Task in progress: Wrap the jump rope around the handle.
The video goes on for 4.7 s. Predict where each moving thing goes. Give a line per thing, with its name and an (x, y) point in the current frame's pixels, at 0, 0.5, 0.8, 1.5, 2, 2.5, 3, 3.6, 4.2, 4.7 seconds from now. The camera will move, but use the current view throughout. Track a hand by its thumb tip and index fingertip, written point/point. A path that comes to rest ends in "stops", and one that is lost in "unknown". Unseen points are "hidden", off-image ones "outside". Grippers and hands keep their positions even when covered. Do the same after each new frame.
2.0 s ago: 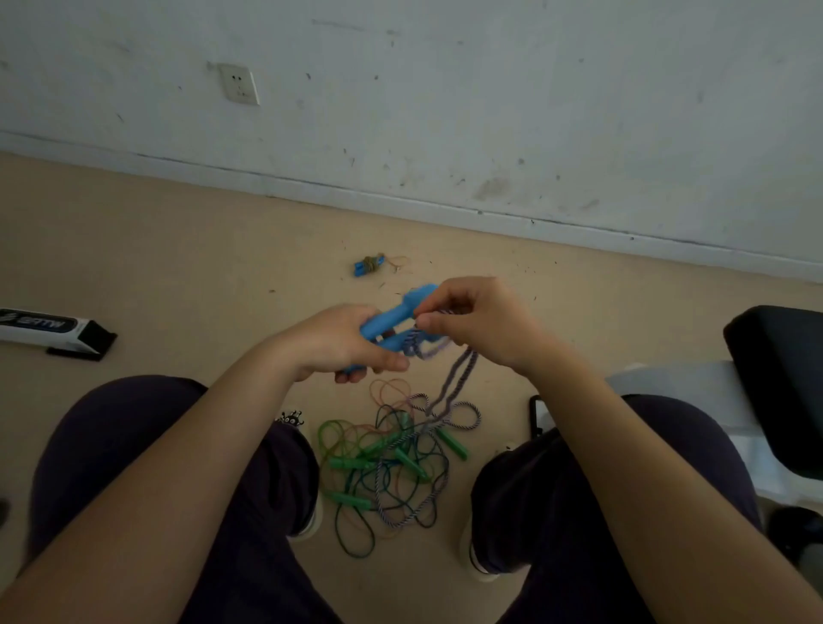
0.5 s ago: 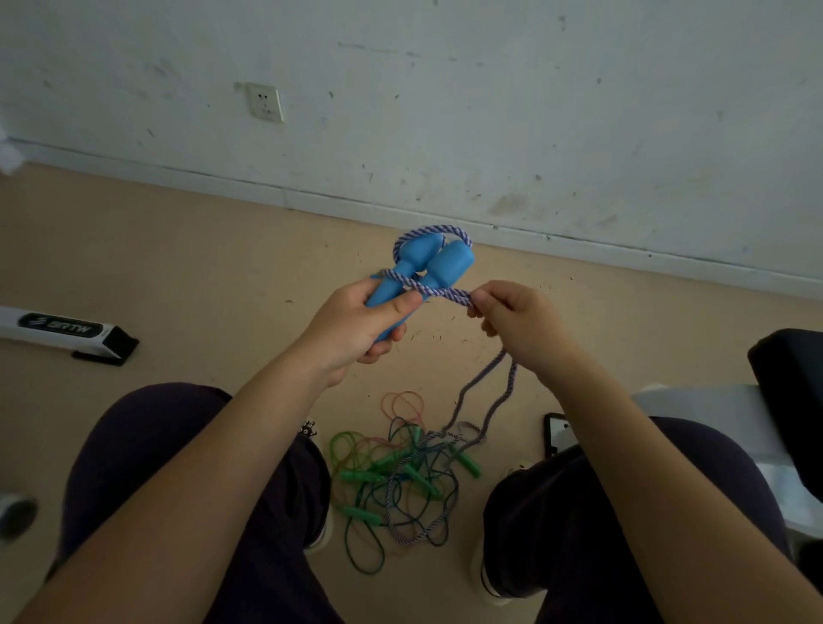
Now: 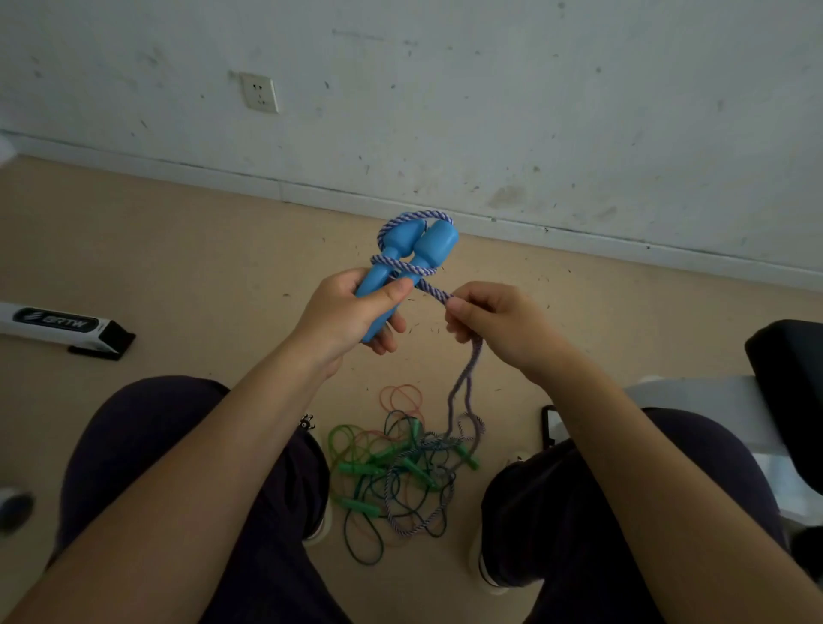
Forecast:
jump rope with blue handles and purple-white cord: (401, 269) (409, 271) (383, 254) (448, 365) (443, 334) (434, 283) (419, 244) (392, 243) (424, 276) (458, 361)
left hand: (409, 278)/(402, 291) (423, 289)/(412, 296) (396, 264)/(385, 280) (440, 393)/(420, 378) (438, 359)/(421, 349) (440, 318)/(432, 310) (412, 271)/(405, 294) (388, 263)/(378, 286) (416, 296)/(400, 313) (440, 382)/(411, 373)
right hand: (447, 299)/(447, 318) (439, 299)/(440, 323) (436, 296)/(443, 317) (427, 320)/(448, 320) (441, 292)/(438, 299) (440, 280)/(454, 309) (442, 283)/(439, 290) (430, 300)/(437, 327) (462, 280)/(464, 308) (435, 315)/(448, 318)

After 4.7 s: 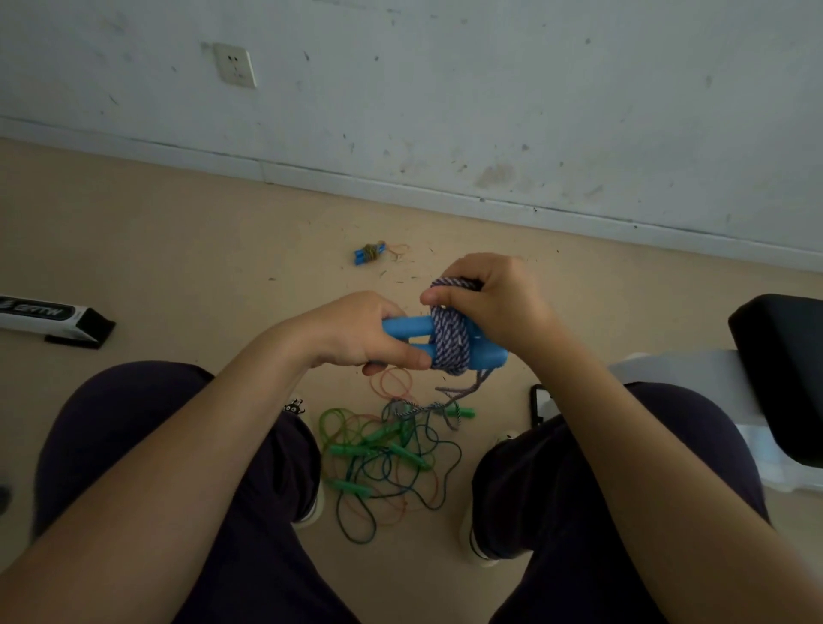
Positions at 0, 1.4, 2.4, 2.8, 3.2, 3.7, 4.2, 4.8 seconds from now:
jump rope with blue handles and purple-white cord: (446, 340) (392, 217) (442, 326) (442, 344) (437, 311) (411, 238) (382, 217) (426, 311)
left hand: (429, 361)/(399, 352) (388, 242)/(381, 266) (429, 341)/(400, 345) (437, 355)/(393, 360) (430, 328)/(396, 333) (411, 261)/(394, 284) (382, 232)/(371, 263) (423, 326)/(391, 343)
right hand: (423, 293)/(436, 296) (431, 272)/(432, 299) (424, 285)/(448, 293) (413, 309)/(443, 273) (440, 269)/(436, 274) (420, 275)/(417, 279) (460, 252)/(455, 275) (444, 272)/(447, 276)

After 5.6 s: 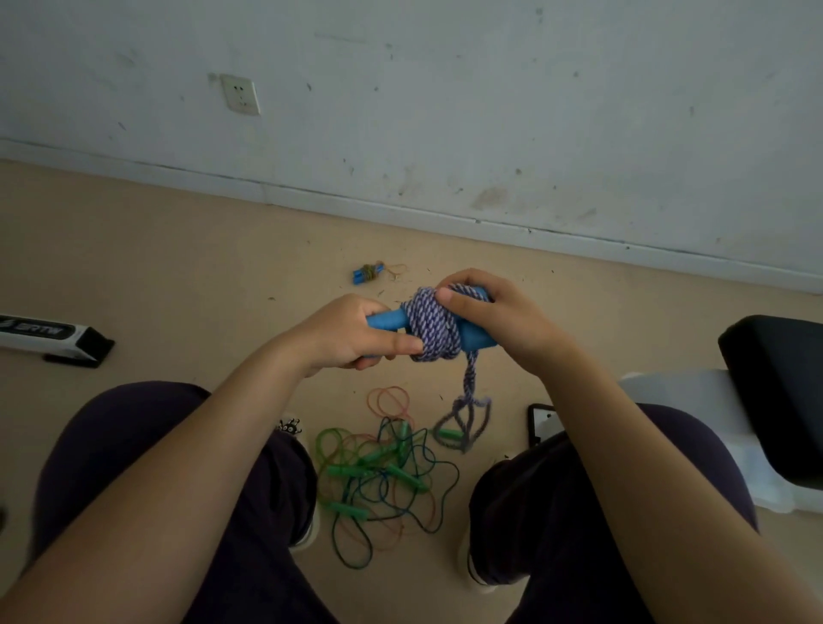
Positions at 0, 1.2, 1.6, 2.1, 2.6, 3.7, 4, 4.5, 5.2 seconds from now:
jump rope with blue handles and purple-white cord: (432, 324) (391, 284) (431, 351) (437, 339) (429, 289) (387, 245) (388, 244) (406, 257) (382, 248)
left hand: (424, 345)/(393, 347) (392, 303)/(366, 319) (421, 368)/(385, 362) (430, 357)/(399, 355) (422, 316)/(395, 323) (388, 265)/(372, 290) (390, 266)/(375, 288) (404, 282)/(384, 303) (382, 270)/(365, 294)
right hand: (438, 291)/(435, 294) (429, 297)/(447, 321) (431, 307)/(453, 311) (441, 291)/(434, 291) (450, 279)/(431, 271) (420, 317)/(414, 345) (425, 312)/(409, 306) (431, 299)/(420, 311) (427, 328)/(426, 348)

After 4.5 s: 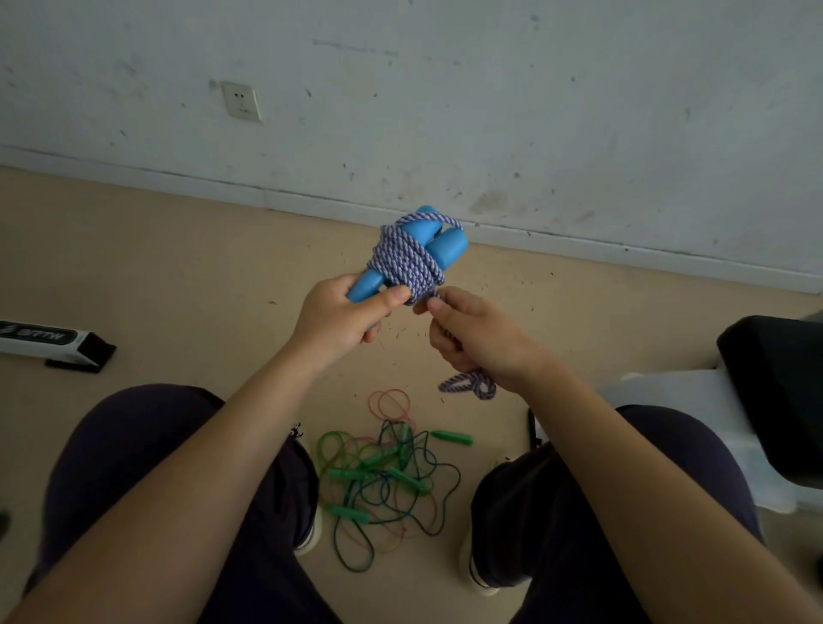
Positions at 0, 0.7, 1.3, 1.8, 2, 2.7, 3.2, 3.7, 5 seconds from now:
jump rope with blue handles and purple-white cord: (406, 261) (382, 252) (366, 237) (407, 297) (431, 334) (410, 383) (400, 383) (402, 376) (331, 280)
left hand: (404, 286)/(385, 306) (383, 274)/(366, 298) (367, 256)/(359, 285) (408, 313)/(386, 330) (425, 352)/(393, 360) (451, 386)/(436, 366) (433, 389)/(413, 372) (441, 374)/(420, 359) (342, 253)/(323, 262)
right hand: (432, 302)/(420, 314) (427, 331)/(427, 351) (421, 318)/(417, 344) (439, 299)/(450, 313) (433, 309)/(457, 317) (394, 341)/(423, 348) (423, 308)/(447, 330) (447, 283)/(441, 290) (452, 299)/(459, 301)

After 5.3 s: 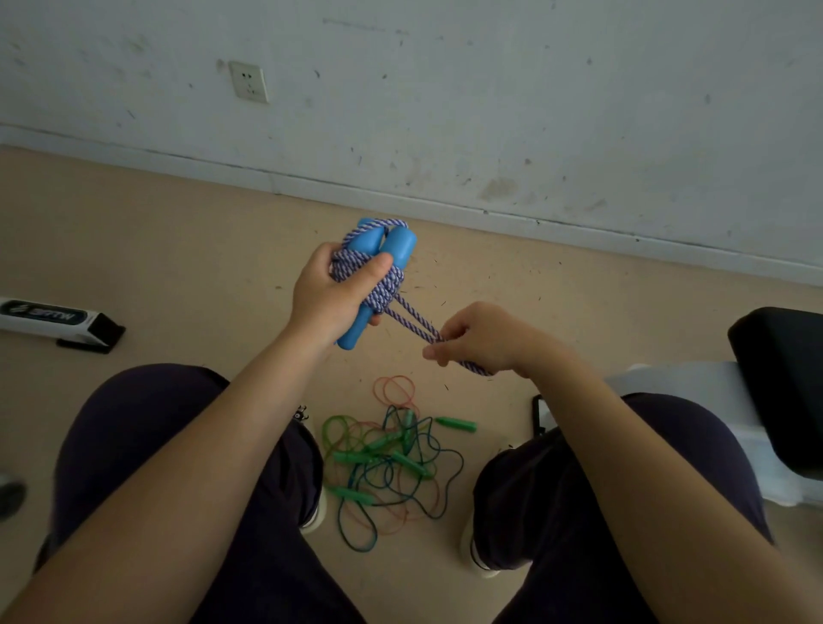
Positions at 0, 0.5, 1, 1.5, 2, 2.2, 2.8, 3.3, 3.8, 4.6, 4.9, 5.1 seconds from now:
jump rope with blue handles and purple-white cord: (369, 278) (378, 288) (338, 269) (331, 263) (357, 275) (369, 281) (404, 299) (410, 305) stops
left hand: (385, 256)/(363, 255) (410, 289)/(373, 265) (368, 257)/(338, 253) (361, 252)/(327, 245) (389, 272)/(355, 260) (402, 278)/(369, 265) (438, 311)/(412, 285) (447, 315)/(419, 291) (445, 318)/(414, 295) (446, 329)/(413, 298) stops
right hand: (419, 348)/(444, 363) (441, 297)/(454, 327) (478, 289)/(468, 291) (494, 275)/(495, 277) (523, 234)/(518, 245) (513, 226)/(505, 253) (453, 267)/(458, 273) (454, 270)/(454, 265) (449, 277)/(465, 275) (439, 282)/(461, 282) (444, 280)/(453, 283) (442, 291)/(459, 288)

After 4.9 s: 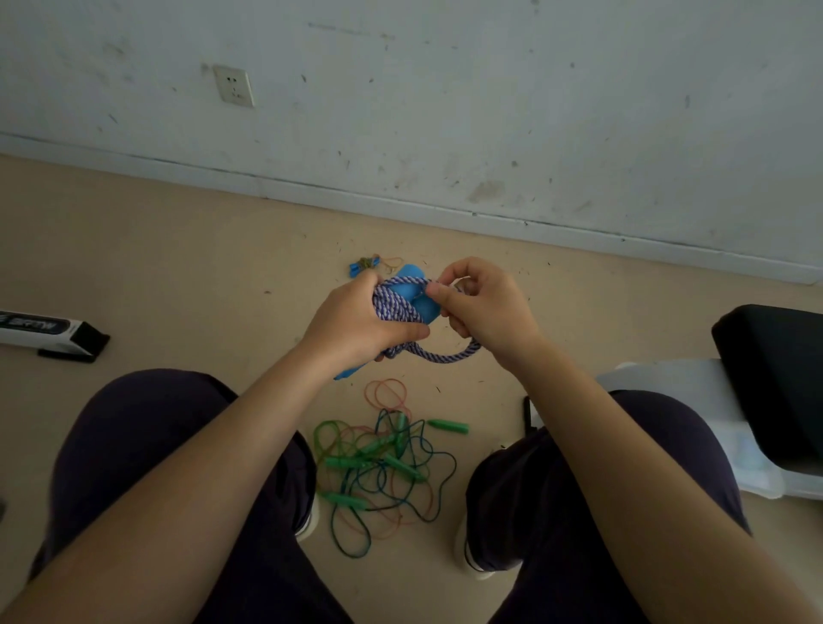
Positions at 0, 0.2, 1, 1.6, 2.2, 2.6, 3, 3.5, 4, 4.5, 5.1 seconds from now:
jump rope with blue handles and purple-white cord: (396, 313) (399, 314) (397, 314) (398, 327) (398, 334) (397, 346) (392, 346) (375, 367) (375, 367) (378, 322) (389, 304)
left hand: (431, 331)/(395, 301) (434, 336)/(397, 304) (430, 330)/(399, 302) (423, 345)/(395, 318) (422, 359)/(394, 324) (425, 360)/(400, 329) (419, 355)/(401, 318) (430, 316)/(433, 309) (417, 327)/(421, 308) (390, 272)/(381, 258) (399, 256)/(390, 253)
right hand: (431, 283)/(440, 286) (430, 294)/(447, 291) (460, 261)/(454, 271) (443, 272)/(460, 279) (426, 335)/(446, 321) (428, 325)/(454, 344) (420, 336)/(463, 346) (420, 316)/(437, 334) (440, 278)/(456, 308) (385, 319)/(397, 308) (393, 302)/(389, 335)

